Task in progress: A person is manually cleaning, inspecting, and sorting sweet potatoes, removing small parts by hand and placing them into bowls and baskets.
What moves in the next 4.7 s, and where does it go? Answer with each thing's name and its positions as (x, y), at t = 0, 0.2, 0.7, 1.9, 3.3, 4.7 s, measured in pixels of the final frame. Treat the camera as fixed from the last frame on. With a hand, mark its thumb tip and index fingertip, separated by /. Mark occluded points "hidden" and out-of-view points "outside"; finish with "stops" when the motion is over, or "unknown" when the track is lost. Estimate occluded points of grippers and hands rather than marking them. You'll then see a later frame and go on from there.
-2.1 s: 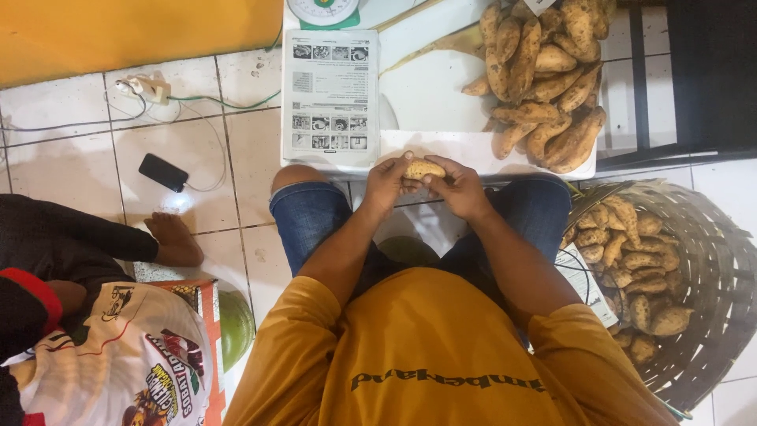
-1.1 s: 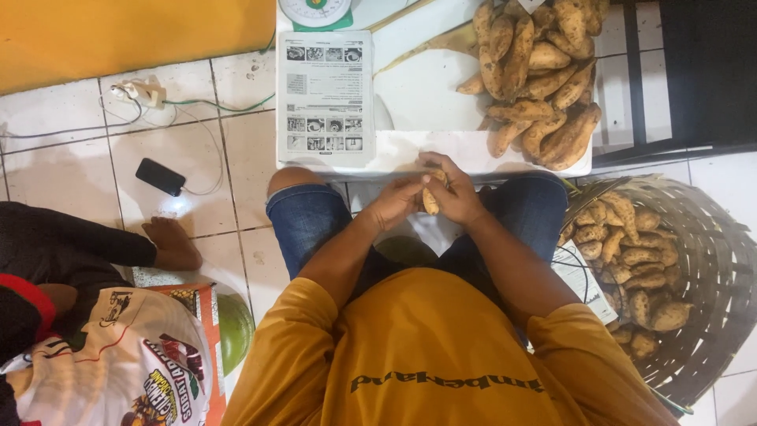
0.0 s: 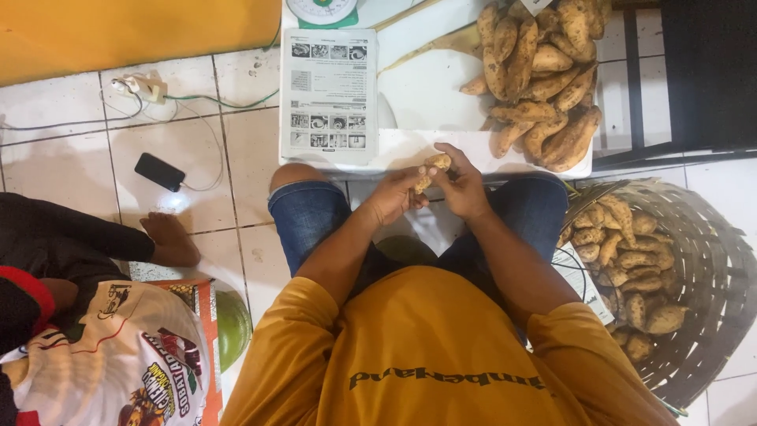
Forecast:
left hand: (423, 169)/(430, 175) (425, 170)/(431, 170) (419, 165)/(424, 167) (424, 170)/(426, 171) (415, 163)/(424, 164) (419, 164)/(416, 163)
right hand: (430, 170)/(435, 145) (438, 167)/(439, 142) (435, 170)/(437, 145) (442, 161)/(433, 149) (434, 166)/(429, 157) (424, 179)/(435, 152)

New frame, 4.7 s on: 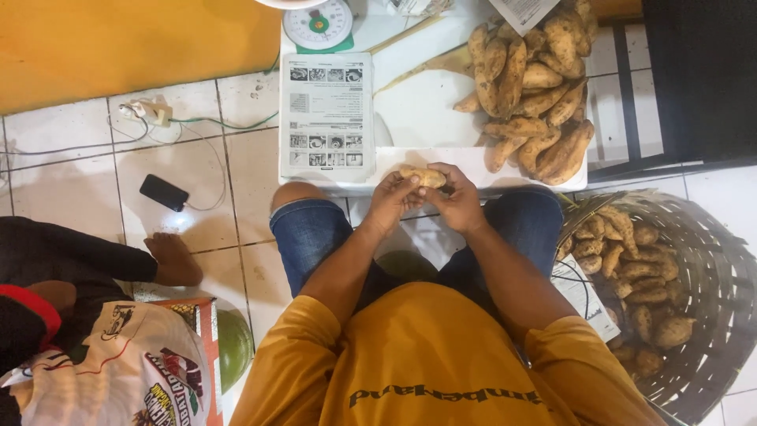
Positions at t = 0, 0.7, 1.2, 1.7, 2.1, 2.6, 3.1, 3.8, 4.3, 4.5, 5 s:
left hand: (416, 178)/(413, 177) (407, 168)/(419, 174) (425, 184)/(423, 176) (408, 173)/(410, 165) (420, 182)/(413, 165) (402, 167)/(405, 162) (405, 167)/(407, 158) (420, 178)/(405, 155) (397, 163)/(404, 155) (420, 178)/(405, 155) (400, 164)/(405, 157)
right hand: (420, 192)/(430, 166) (420, 193)/(435, 154) (435, 169)/(438, 157) (432, 178)/(433, 161) (430, 181)/(432, 168) (424, 185)/(427, 167) (423, 188)/(426, 174) (426, 178)/(420, 173) (429, 182)/(428, 171) stops

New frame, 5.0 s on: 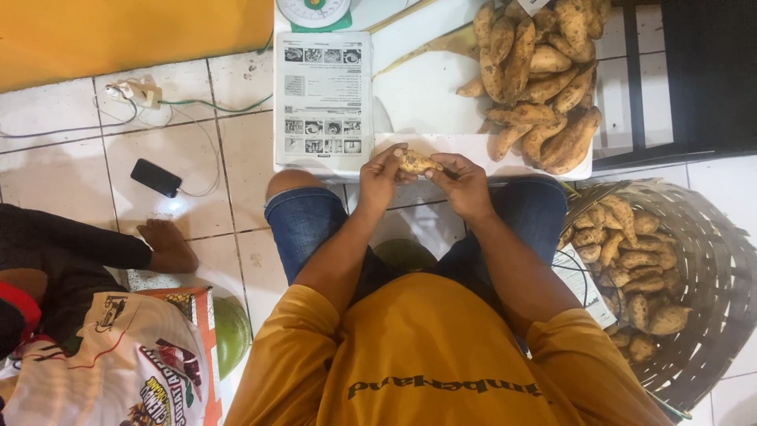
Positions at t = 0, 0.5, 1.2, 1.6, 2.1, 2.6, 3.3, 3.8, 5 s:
left hand: (399, 152)/(405, 144) (412, 162)/(406, 147) (418, 169)/(416, 152) (412, 166)/(411, 151) (409, 162)/(408, 156) (422, 169)/(416, 158) (402, 155)/(412, 152) (417, 164)/(412, 158) (409, 163)/(421, 160)
right hand: (427, 174)/(433, 157) (425, 174)/(433, 158) (428, 172)/(437, 152) (437, 166)/(432, 153) (430, 176)/(425, 152) (432, 165)/(427, 151) (431, 173)/(424, 156) (423, 179)/(427, 162) (441, 155)/(432, 161)

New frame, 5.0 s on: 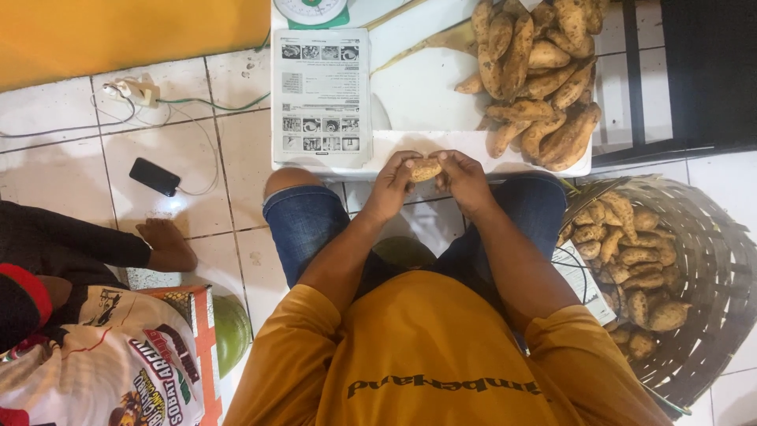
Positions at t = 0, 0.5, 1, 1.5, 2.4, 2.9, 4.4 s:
left hand: (409, 161)/(421, 158) (414, 164)/(423, 161) (414, 166)/(420, 163) (410, 161)/(419, 167) (416, 163)/(413, 156) (414, 159)/(422, 171) (417, 157)/(430, 194)
right hand: (442, 153)/(432, 159) (440, 159)/(434, 165) (436, 163)/(431, 161) (431, 167)/(428, 161) (430, 167)/(430, 161) (414, 180)/(431, 141) (415, 184)/(424, 145)

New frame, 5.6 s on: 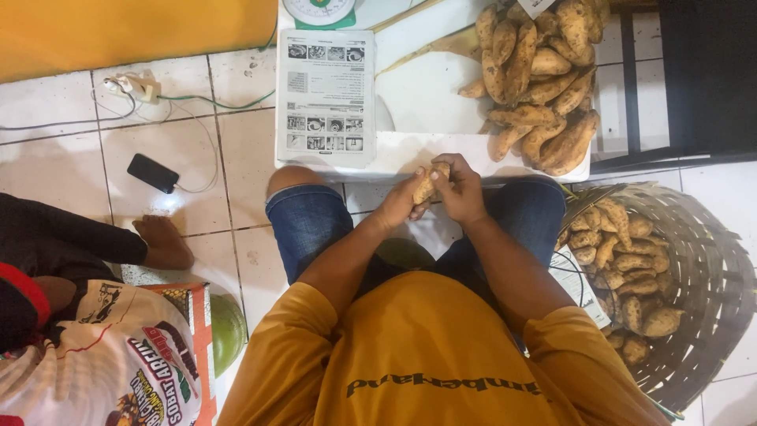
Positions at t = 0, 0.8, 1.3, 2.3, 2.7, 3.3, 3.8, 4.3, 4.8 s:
small pale sweet potato: (429, 183) (442, 173) (437, 177) (430, 175) (424, 176) (437, 169) (428, 173) (427, 169) (421, 162)
left hand: (419, 166)/(429, 192) (431, 178)/(438, 176) (438, 187)/(439, 174) (419, 170)/(430, 172) (427, 177)/(430, 169) (415, 169)/(426, 163) (427, 178)/(430, 168) (417, 161)/(423, 171) (421, 160)/(419, 154)
right hand: (432, 171)/(434, 162) (430, 169)/(438, 163) (452, 159)/(439, 165) (442, 169)/(438, 159) (441, 171)/(436, 161) (427, 174)/(438, 155) (448, 158)/(434, 155) (446, 157)/(432, 151) (448, 150)/(438, 145)

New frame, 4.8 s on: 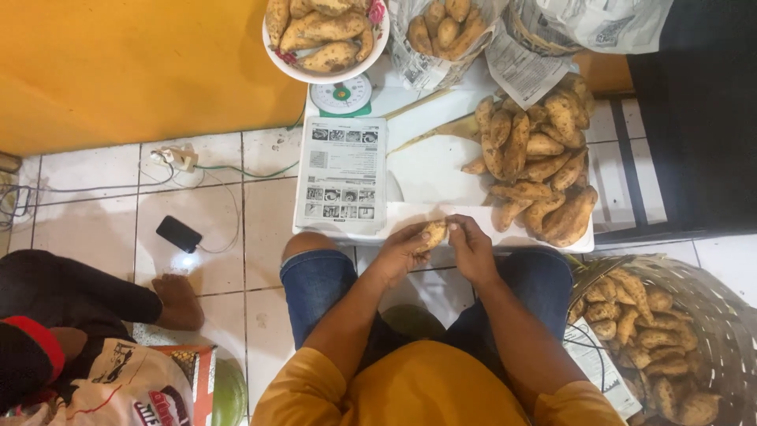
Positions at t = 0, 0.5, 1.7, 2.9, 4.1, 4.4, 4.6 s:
small pale sweet potato: (431, 235) (381, 195) (296, 61) (312, 68) stops
left hand: (431, 234)/(429, 227) (389, 203)/(378, 190) (297, 56)/(277, 60) (310, 59)/(287, 48) (437, 276)/(429, 268) (434, 282)/(425, 269) (433, 282)/(425, 268)
right hand: (455, 225)/(445, 221) (441, 231)/(448, 239) (443, 230)/(449, 237) (442, 229)/(451, 239) (502, 175)/(512, 172) (500, 160)/(530, 145) (512, 162)/(534, 148)

